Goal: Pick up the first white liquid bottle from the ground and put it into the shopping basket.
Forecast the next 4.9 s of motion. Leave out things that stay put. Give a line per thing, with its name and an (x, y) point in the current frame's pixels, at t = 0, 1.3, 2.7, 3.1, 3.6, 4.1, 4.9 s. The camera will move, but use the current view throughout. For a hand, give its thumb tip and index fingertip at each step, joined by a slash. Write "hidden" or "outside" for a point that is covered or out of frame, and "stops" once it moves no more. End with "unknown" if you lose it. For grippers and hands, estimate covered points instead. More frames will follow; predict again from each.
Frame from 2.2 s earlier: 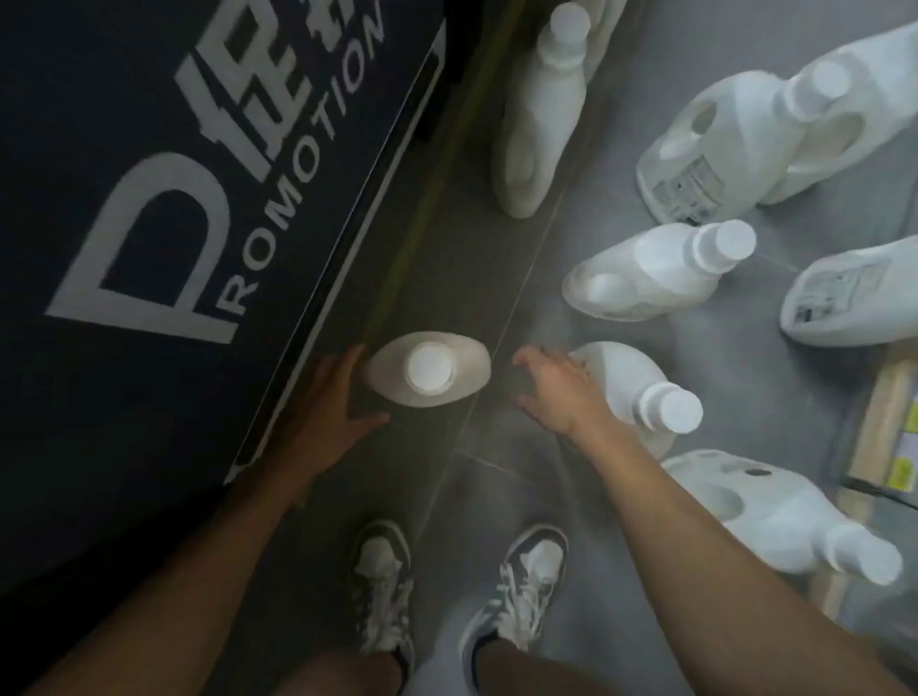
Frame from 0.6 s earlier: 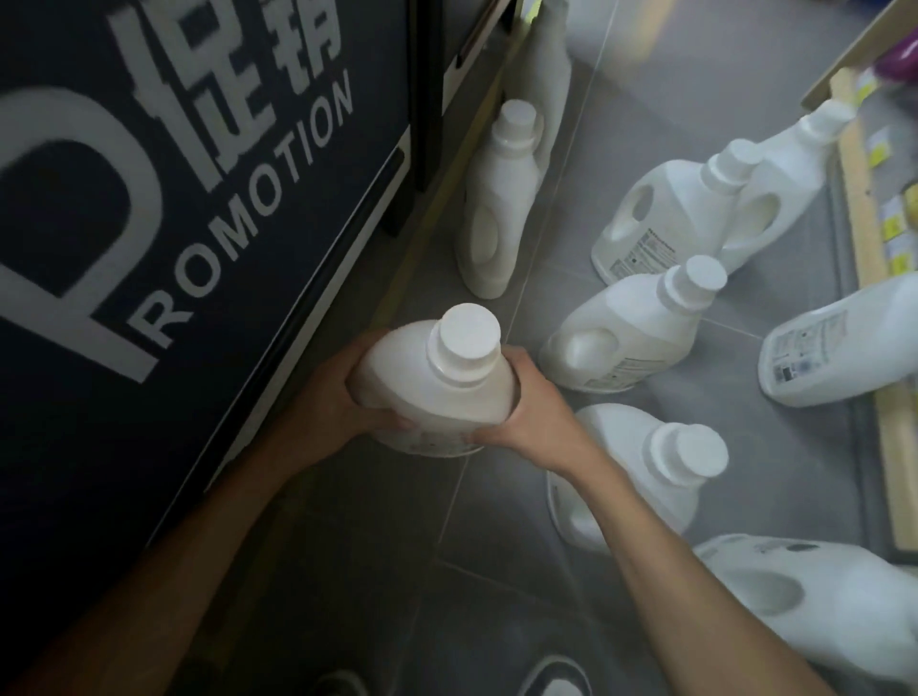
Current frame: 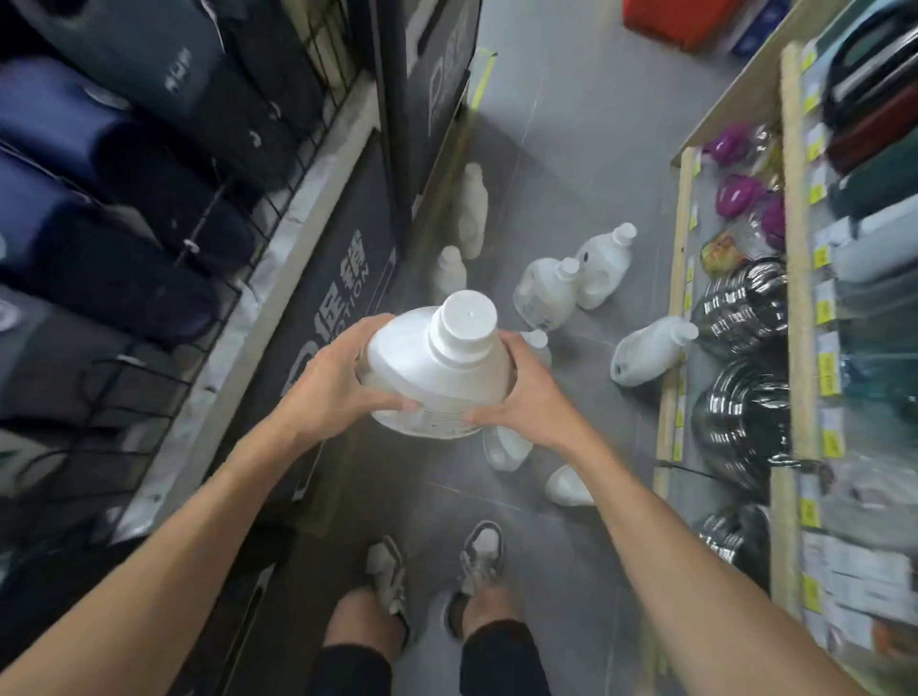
white detergent bottle: (438, 367) outside hidden hidden hidden hidden hidden
left hand: (421, 403)/(408, 321) outside unknown
right hand: (461, 420)/(480, 336) outside unknown

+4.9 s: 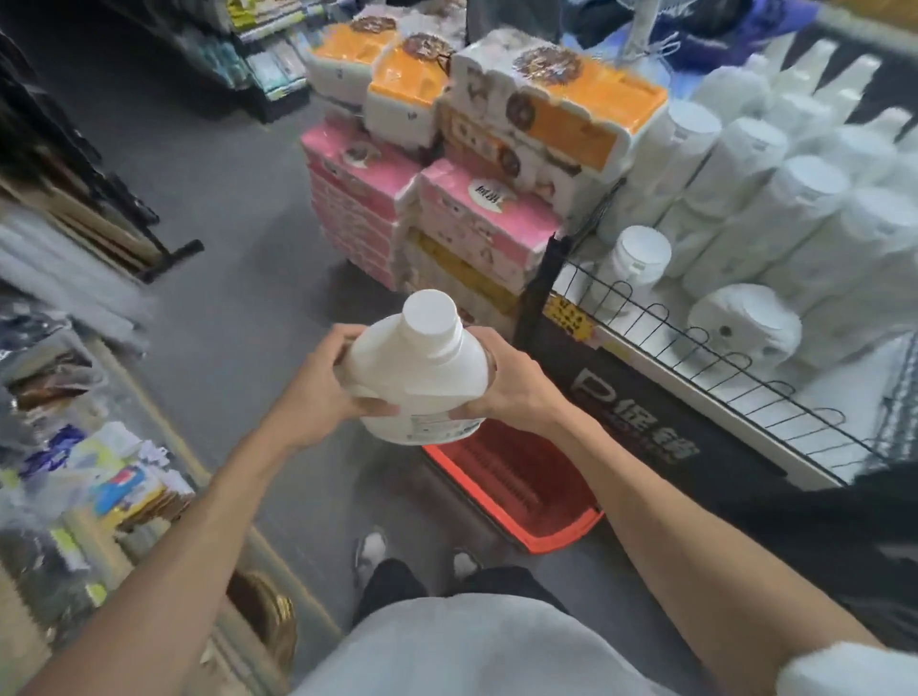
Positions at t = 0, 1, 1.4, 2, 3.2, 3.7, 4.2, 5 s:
white detergent bottle: (417, 373) (585, 388) (589, 406) (560, 428) (530, 439) stops
left hand: (398, 414)/(380, 340) (556, 396)/(581, 349) (569, 411)/(595, 379) (541, 435)/(561, 409) (534, 455)/(548, 434) (519, 460)/(539, 442) (520, 436)/(521, 429) (512, 430)/(520, 418)
right hand: (451, 414)/(458, 339) (586, 430)/(624, 392) (581, 432)/(619, 402) (560, 442)/(578, 429) (527, 458)/(544, 455) (536, 471)/(547, 458) stops

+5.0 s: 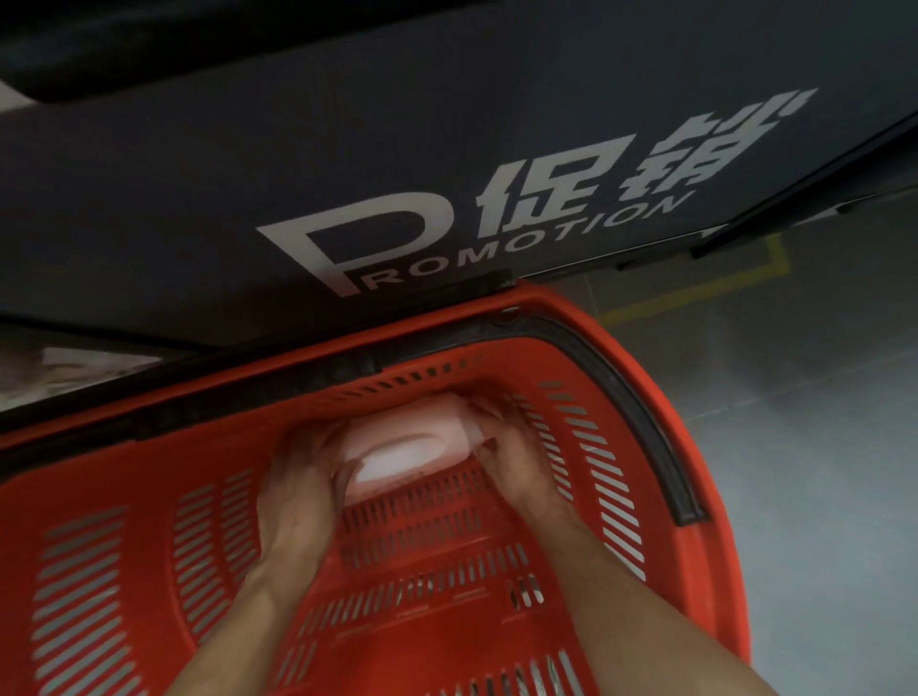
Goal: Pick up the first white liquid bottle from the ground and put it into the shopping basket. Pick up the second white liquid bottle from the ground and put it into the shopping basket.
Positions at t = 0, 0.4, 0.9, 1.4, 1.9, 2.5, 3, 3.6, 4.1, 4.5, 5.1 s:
left hand: (351, 469)/(339, 430) (337, 553)/(333, 497) unknown
right hand: (475, 445)/(462, 407) (447, 513)/(446, 453) unknown

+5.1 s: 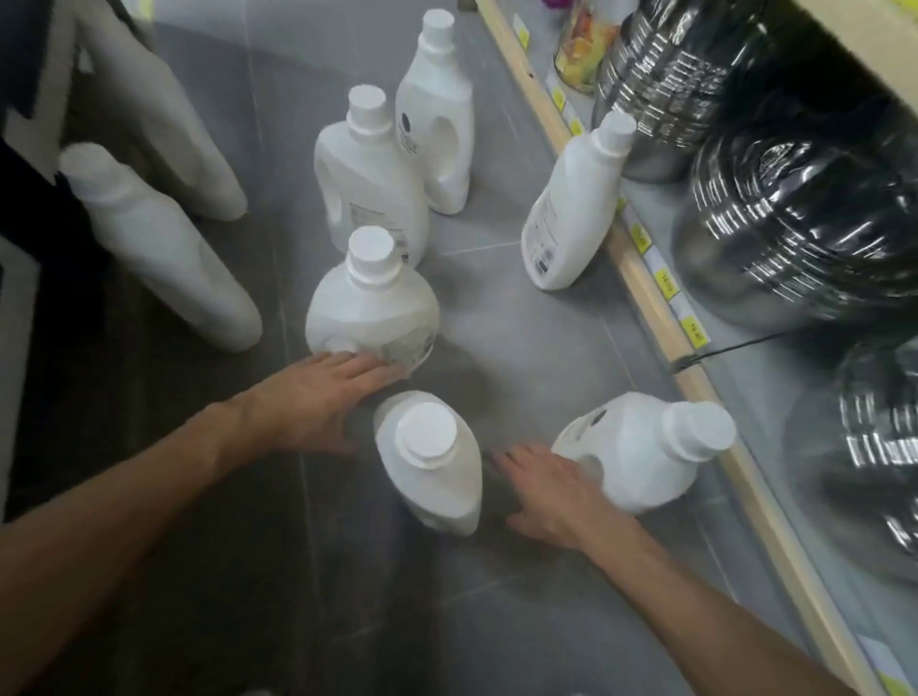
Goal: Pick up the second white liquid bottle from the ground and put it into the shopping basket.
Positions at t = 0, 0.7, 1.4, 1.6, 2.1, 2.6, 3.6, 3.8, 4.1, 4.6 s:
white detergent bottle: (429, 462) (444, 450) (447, 451) (439, 447) (490, 161) hidden hidden hidden hidden hidden
left hand: (367, 459)/(409, 366) (425, 498)/(443, 410) (438, 497)/(432, 414) (425, 494)/(420, 407) (426, 245)/outside unknown
right hand: (501, 515)/(491, 454) (472, 479)/(478, 430) (460, 497)/(483, 417) (457, 495)/(476, 415) (607, 232)/(620, 34) unknown

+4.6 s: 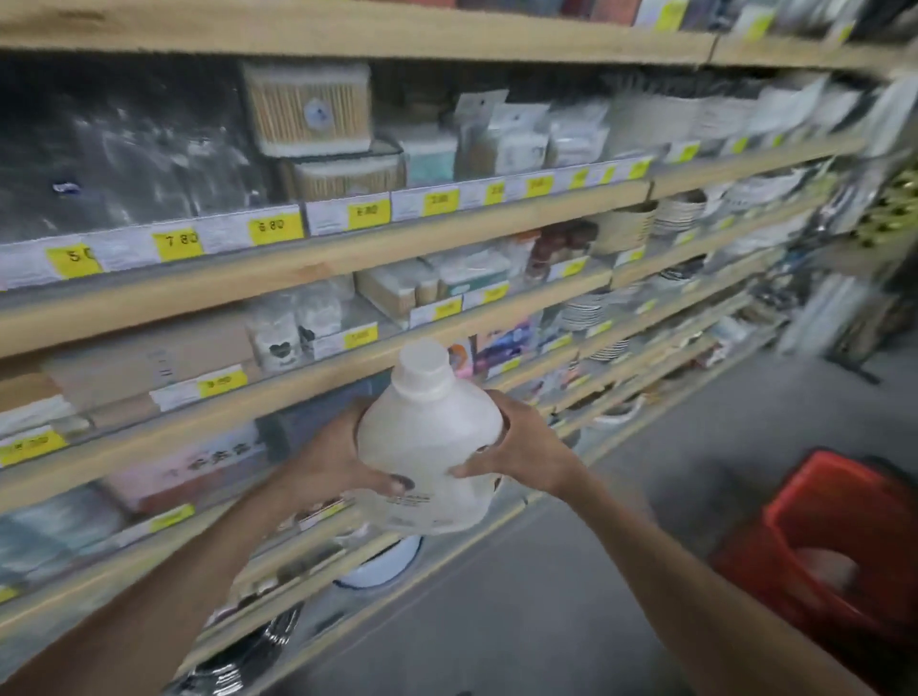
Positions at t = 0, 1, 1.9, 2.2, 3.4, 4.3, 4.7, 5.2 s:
white detergent bottle: (427, 442) (734, 364) (909, 325) outside outside outside outside (889, 498)
left hand: (413, 493)/(398, 407) (690, 388)/(711, 354) (862, 346)/(886, 332) (871, 337)/(904, 323) outside outside outside (862, 513)/(870, 493)
right hand: (451, 470)/(457, 398) (730, 403)/(764, 378) (895, 362)/outside (906, 345)/outside outside outside outside (887, 521)/(912, 517)

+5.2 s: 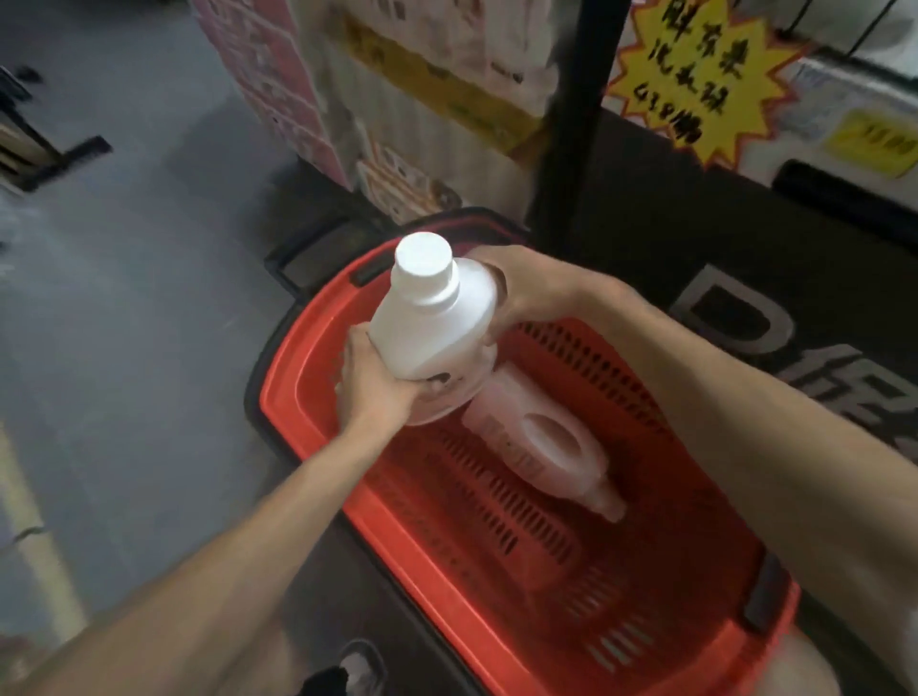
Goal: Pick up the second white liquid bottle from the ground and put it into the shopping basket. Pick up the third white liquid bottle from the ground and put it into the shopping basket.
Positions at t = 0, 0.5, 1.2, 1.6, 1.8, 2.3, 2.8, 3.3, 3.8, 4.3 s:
white detergent bottle: (433, 330) (440, 359) (465, 380) (459, 380) (459, 380) (458, 380) (479, 329) (479, 329) hidden hidden
left hand: (455, 384)/(384, 332) (450, 398)/(400, 367) (475, 419)/(427, 392) (475, 413)/(418, 379) (473, 413)/(414, 379) (476, 412)/(422, 381) (449, 416)/(434, 353) unknown
right hand: (480, 345)/(449, 276) (480, 372)/(459, 334) (495, 397)/(475, 349) (496, 396)/(466, 358) (496, 396)/(468, 355) (492, 397)/(469, 354) (539, 372)/(532, 313) unknown

